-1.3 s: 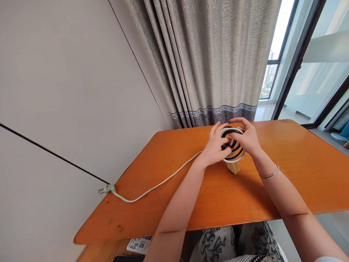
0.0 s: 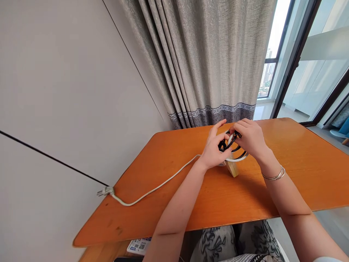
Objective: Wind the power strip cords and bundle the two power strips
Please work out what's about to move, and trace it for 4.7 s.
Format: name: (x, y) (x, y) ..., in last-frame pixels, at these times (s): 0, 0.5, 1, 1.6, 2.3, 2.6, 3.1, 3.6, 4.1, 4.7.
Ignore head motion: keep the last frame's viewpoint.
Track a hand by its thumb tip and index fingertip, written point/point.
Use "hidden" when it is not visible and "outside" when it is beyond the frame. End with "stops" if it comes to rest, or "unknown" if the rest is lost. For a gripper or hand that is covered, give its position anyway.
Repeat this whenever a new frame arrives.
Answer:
white power strip with white cord: (221, 164) (218, 166) (215, 172) (219, 173) (225, 179) (227, 180) (252, 161) (259, 153) (234, 173) (242, 170)
yellow power strip with black cord: (232, 167) (234, 169) (231, 171) (232, 171) (236, 172) (236, 166) (245, 158) (267, 153) (233, 162) (245, 159)
left hand: (232, 147)/(229, 145) (232, 169)/(231, 128) (220, 161)/(231, 130) (215, 149)/(227, 135) (220, 145)/(231, 135) (222, 137)/(229, 129) (213, 171)/(215, 167) (206, 146)/(204, 150) (198, 122)/(192, 126) (227, 134)/(227, 134)
right hand: (231, 131)/(231, 134) (226, 132)/(232, 134) (224, 136)/(230, 137) (232, 141)/(236, 140) (250, 135)/(246, 134) (245, 118)/(244, 119) (277, 103)/(277, 108) (281, 102)/(282, 108) (231, 136)/(230, 133) (229, 137)/(225, 126)

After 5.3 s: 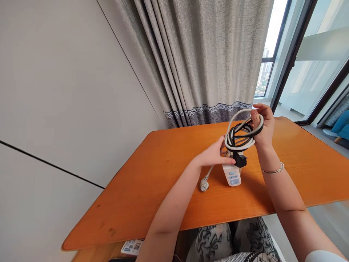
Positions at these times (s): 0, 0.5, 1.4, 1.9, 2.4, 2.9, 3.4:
white power strip with white cord: (232, 174) (232, 173) (230, 164) (215, 153) (215, 153) (217, 155) (217, 157)
yellow power strip with black cord: (229, 155) (229, 155) (233, 150) (211, 146) (211, 145) (213, 149) (213, 150)
left hand: (237, 162)/(238, 136) (236, 165)/(238, 137) (236, 151)/(231, 133) (218, 140)/(211, 128) (219, 143)/(212, 127) (223, 147)/(219, 130) (223, 150)/(222, 131)
right hand: (251, 110)/(251, 108) (262, 109)/(257, 107) (261, 106)/(262, 111) (232, 126)/(234, 126) (232, 124)/(234, 125) (235, 121)/(238, 123) (233, 124)/(236, 123)

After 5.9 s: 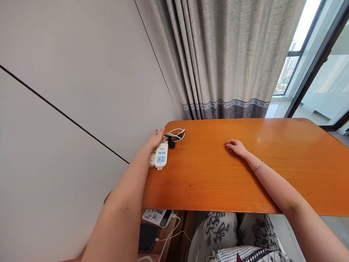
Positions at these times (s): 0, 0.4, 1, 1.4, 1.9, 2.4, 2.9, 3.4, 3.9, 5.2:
white power strip with white cord: (161, 155) (162, 155) (162, 155) (162, 155) (162, 155) (162, 155) (162, 155) (162, 155) (162, 155) (208, 159)
yellow power strip with black cord: (153, 158) (152, 157) (152, 157) (152, 157) (152, 157) (152, 157) (152, 157) (152, 157) (152, 157) (208, 148)
left hand: (163, 128)/(158, 130) (211, 137)/(208, 132) (228, 148)/(223, 141) (226, 147)/(221, 139) (223, 146)/(217, 137) (216, 145)/(214, 135) (216, 146)/(214, 136) (218, 147)/(218, 145) (182, 140)/(182, 131) (234, 147)/(239, 145)
right hand: (226, 145)/(225, 144) (230, 142)/(228, 139) (232, 143)/(238, 138) (232, 143)/(238, 138) (232, 143)/(239, 136) (234, 141)/(241, 130) (233, 142)/(239, 130) (230, 146)/(231, 145) (231, 146)/(231, 146) (250, 135)/(238, 142)

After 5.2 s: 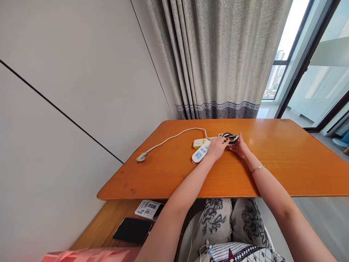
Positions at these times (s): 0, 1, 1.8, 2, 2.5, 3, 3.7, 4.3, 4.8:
white power strip with white cord: (201, 153) (196, 156) (195, 156) (195, 157) stops
left hand: (225, 143)/(230, 142) (216, 142)/(214, 132) (216, 140)/(215, 135) (216, 142)/(215, 138) (215, 139)/(214, 137) (214, 137)/(210, 137) (211, 135)/(206, 134) (221, 143)/(220, 141) (221, 148)/(223, 145)
right hand: (240, 132)/(229, 139) (228, 139)/(226, 138) (227, 143)/(226, 136) (229, 143)/(227, 137) (227, 142)/(230, 139) (228, 136)/(227, 140) (223, 141)/(226, 133) (243, 134)/(236, 138) (248, 131)/(235, 137)

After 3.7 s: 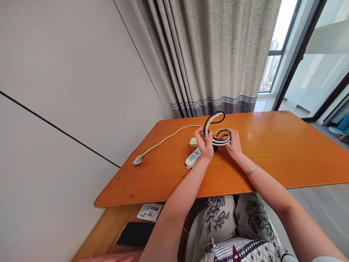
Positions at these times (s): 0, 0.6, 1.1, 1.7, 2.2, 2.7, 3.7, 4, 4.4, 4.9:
left hand: (209, 132)/(204, 131) (219, 139)/(219, 137) (220, 145)/(222, 141) (217, 143)/(221, 139) (215, 141)/(219, 141) (216, 146)/(219, 142) (212, 134)/(217, 136) (213, 136)/(215, 137) (211, 136)/(214, 137) (217, 138)/(219, 135)
right hand: (222, 137)/(224, 129) (242, 129)/(235, 134) (247, 125)/(234, 132) (238, 134)/(240, 134) (245, 128)/(248, 126) (243, 130)/(250, 122) (233, 138)/(233, 138) (232, 141)/(231, 140) (231, 137)/(230, 137) (232, 136)/(230, 129)

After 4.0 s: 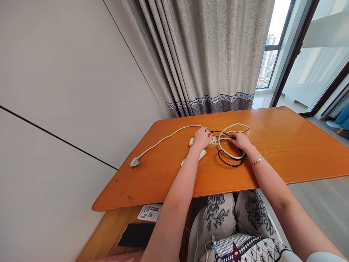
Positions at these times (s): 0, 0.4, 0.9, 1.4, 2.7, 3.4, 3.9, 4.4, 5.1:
white power strip with white cord: (194, 158) (194, 158) (194, 158) (189, 156) hidden (181, 143) stops
yellow power strip with black cord: (203, 142) (203, 142) (203, 142) (203, 142) (205, 142) (204, 134) (159, 139) (171, 140) (201, 139)
left hand: (211, 135)/(212, 136) (208, 135)/(211, 136) (214, 137)/(216, 134) (215, 132)/(217, 132) (199, 124)/(199, 122) (213, 122)/(214, 125) (165, 107)/(167, 110) (168, 104)/(169, 111) (181, 98)/(186, 107)
right hand: (229, 140)/(228, 138) (229, 136)/(227, 136) (229, 134)/(227, 128) (232, 129)/(227, 125) (230, 136)/(231, 136) (256, 113)/(257, 122) (322, 111)/(322, 121) (291, 128)/(295, 129) (216, 129)/(216, 131)

